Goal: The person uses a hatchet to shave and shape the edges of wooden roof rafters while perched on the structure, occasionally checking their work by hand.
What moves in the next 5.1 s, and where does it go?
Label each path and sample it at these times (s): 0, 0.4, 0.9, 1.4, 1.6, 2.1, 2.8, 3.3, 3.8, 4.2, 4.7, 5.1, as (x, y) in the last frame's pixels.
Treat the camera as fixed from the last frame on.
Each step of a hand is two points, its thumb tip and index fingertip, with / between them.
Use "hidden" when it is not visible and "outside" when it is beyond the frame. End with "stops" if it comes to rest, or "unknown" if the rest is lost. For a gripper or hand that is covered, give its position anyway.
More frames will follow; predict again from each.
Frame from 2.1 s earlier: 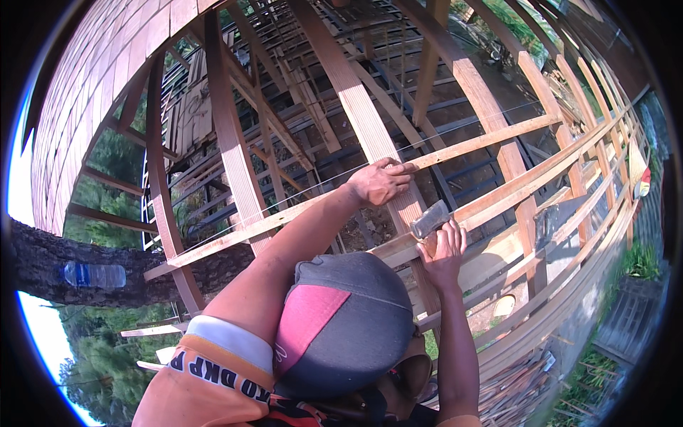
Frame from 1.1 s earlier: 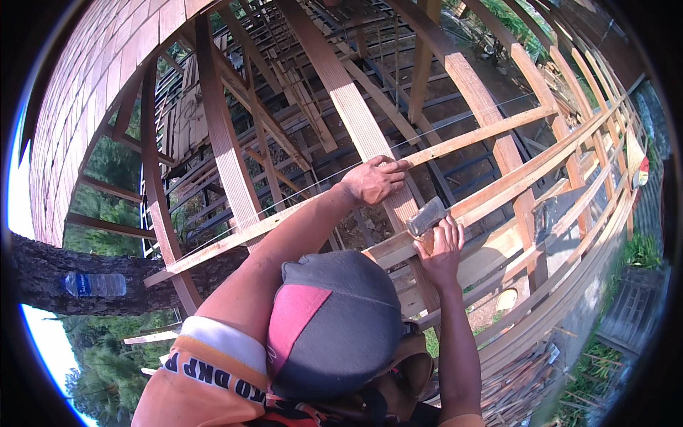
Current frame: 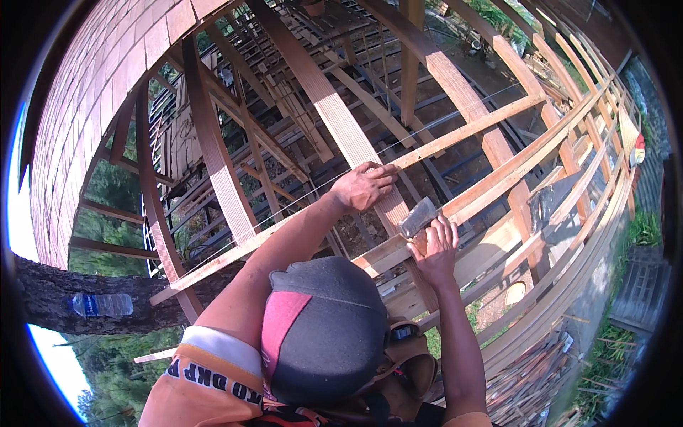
hatchet with wooden handle: (418, 224) (419, 224) (419, 224) (420, 224) (420, 225) (420, 225) (418, 224) (415, 224) (416, 224) (416, 225) (416, 222) (439, 222)
left hand: (380, 195)/(389, 187) (380, 195)/(390, 187) (381, 195)/(389, 186) (381, 196)/(391, 187) (381, 195)/(391, 187) (381, 195)/(391, 186) (379, 195)/(388, 185) (377, 194)/(385, 187) (376, 195)/(386, 187) (376, 195)/(385, 187) (379, 194)/(387, 186) (396, 193)/(399, 190)
right hand: (410, 245)/(426, 231) (410, 245)/(425, 230) (411, 245)/(426, 232) (412, 246)/(427, 231) (411, 246)/(427, 231) (410, 246)/(427, 232) (408, 244)/(426, 230) (406, 245)/(423, 231) (406, 244)/(423, 231) (406, 245)/(423, 231) (410, 244)/(426, 230) (430, 241)/(444, 225)

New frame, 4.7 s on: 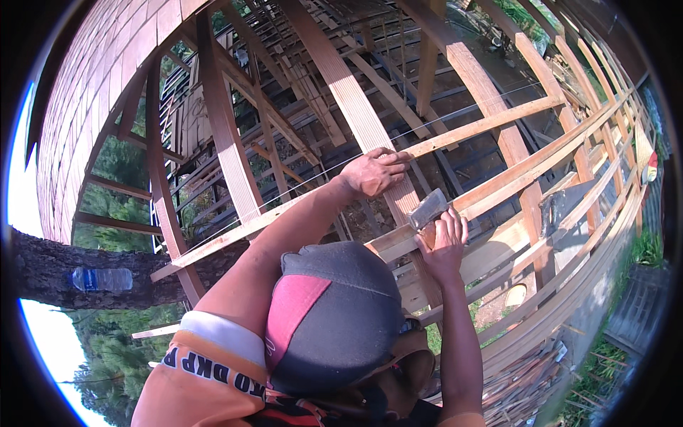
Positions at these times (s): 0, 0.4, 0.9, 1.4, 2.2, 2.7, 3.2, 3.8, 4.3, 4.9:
hatchet with wooden handle: (428, 216) (451, 218) (452, 219) (435, 222) (422, 214) (425, 215) (423, 215) (433, 222) (432, 220) (428, 211)
small metal nail: hidden hidden hidden hidden hidden hidden hidden (390, 137) (388, 145) (394, 154)
left hand: (393, 182)/(402, 176) (411, 183)/(414, 180) (413, 177)/(419, 173) (402, 181)/(408, 172) (387, 174)/(397, 166) (399, 170)/(405, 163) (401, 168)/(408, 160) (382, 131)/(383, 132) (388, 145)/(385, 146) (392, 152)/(386, 152)
right hand: (419, 237)/(437, 224) (439, 236)/(455, 222) (439, 239)/(457, 222) (422, 242)/(441, 227) (410, 236)/(430, 220) (412, 238)/(431, 224) (413, 238)/(433, 222) (420, 242)/(439, 229) (418, 242)/(438, 226) (419, 214)/(424, 200)

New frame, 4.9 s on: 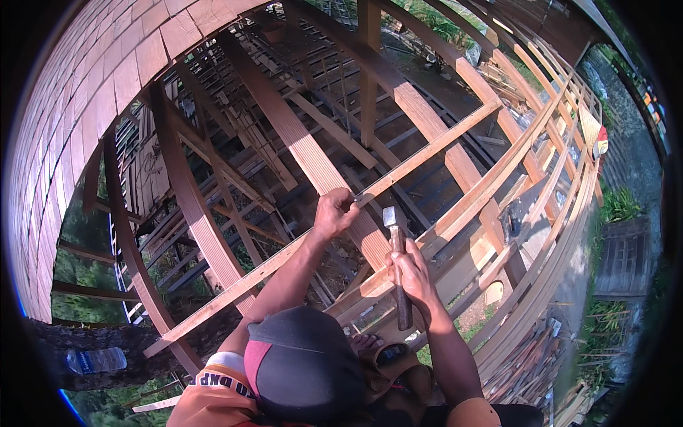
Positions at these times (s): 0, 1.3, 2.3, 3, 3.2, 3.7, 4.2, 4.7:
hatchet with wooden handle: (398, 253) (395, 203) (393, 207) (406, 222) (407, 226) (389, 224) stops
left hand: (353, 204)/(347, 204) (358, 210)/(351, 209) (357, 231)/(321, 191) (345, 231)/(323, 197) (342, 233)/(325, 201) (334, 236)/(317, 201) stops
right hand: (391, 258)/(393, 243) (383, 225)/(397, 204) (391, 226)/(396, 213) (396, 236)/(400, 231) (393, 241)/(398, 238) (383, 245)/(390, 242) (380, 243)/(387, 241) (380, 241)/(385, 239)

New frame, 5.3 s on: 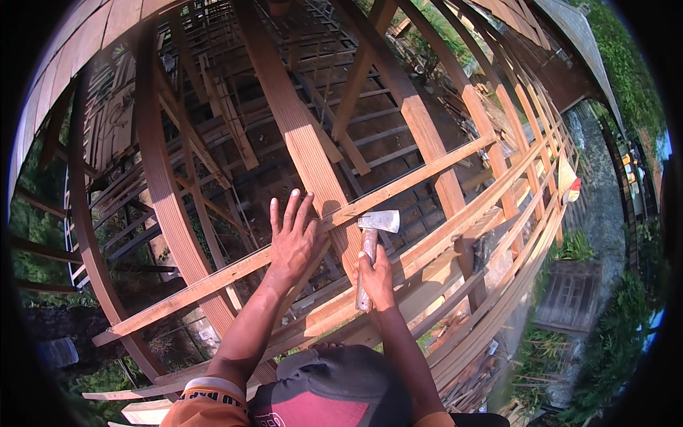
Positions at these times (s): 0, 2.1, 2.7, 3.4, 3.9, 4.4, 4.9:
hatchet with wooden handle: (371, 239) (401, 227) (371, 222) (520, 224) (546, 235) (546, 232) (397, 221)
left hand: (321, 236)/(312, 225) (322, 237)/(309, 188) stops
right hand: (361, 254)/(364, 253) (377, 250)/(389, 234) (373, 250)/(382, 232) (469, 237)/(489, 208) (492, 245)/(501, 214) (494, 243)/(510, 207) (384, 247)/(391, 236)

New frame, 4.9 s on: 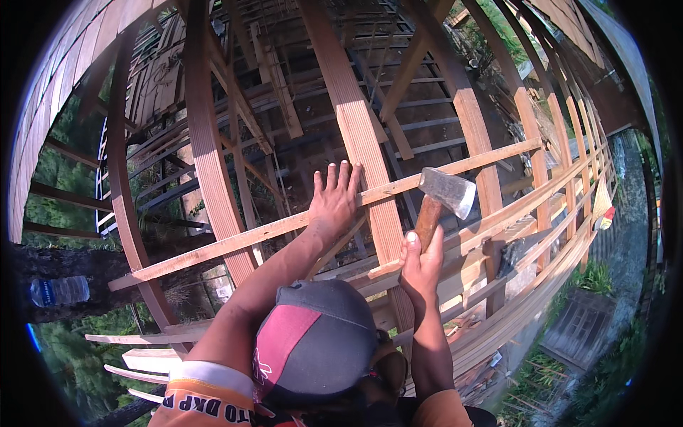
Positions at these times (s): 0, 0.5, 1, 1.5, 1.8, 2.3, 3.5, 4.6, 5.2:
hatchet with wooden handle: (434, 209) (416, 202) (418, 206) (403, 215) (611, 329) (621, 345) (400, 219) (500, 311) (490, 266)
left hand: (352, 203)/(354, 164) (350, 200)/(354, 165) (348, 200)/(353, 164) (350, 197)/(356, 165) (351, 196)/(353, 163) (351, 197)/(353, 162) (356, 210)/(353, 165) (360, 208)/(341, 167) (376, 201)/(344, 165)
right hand: (418, 232)/(426, 223) (410, 226)/(424, 210) (403, 231)/(413, 218) (392, 240)/(398, 231) (596, 293)/(603, 250) (598, 317)/(612, 265) (390, 253)/(395, 249) (491, 343)/(491, 346) (489, 296)/(490, 278)

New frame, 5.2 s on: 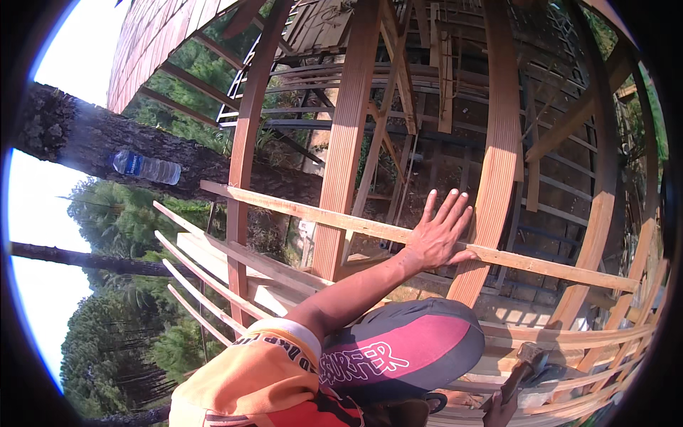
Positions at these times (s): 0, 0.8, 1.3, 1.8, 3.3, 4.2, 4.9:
hatchet with wooden handle: (521, 371) (532, 292) (531, 287) (519, 276) (518, 273) (587, 417) (593, 321)
small metal nail: hidden hidden hidden hidden hidden (566, 334) (586, 258)
left hand: (473, 257)/(465, 207) (325, 229)/(300, 211) (267, 193)/(283, 197) (238, 195)/(258, 177) (389, 404)/(390, 400) (561, 339)/(560, 336) (586, 258)/(582, 255)
right hand: (499, 396)/(512, 381) (508, 309)/(506, 308) (510, 309)/(509, 308) (496, 297)/(494, 301) (493, 291)/(493, 294) outside (573, 342)/(574, 341)

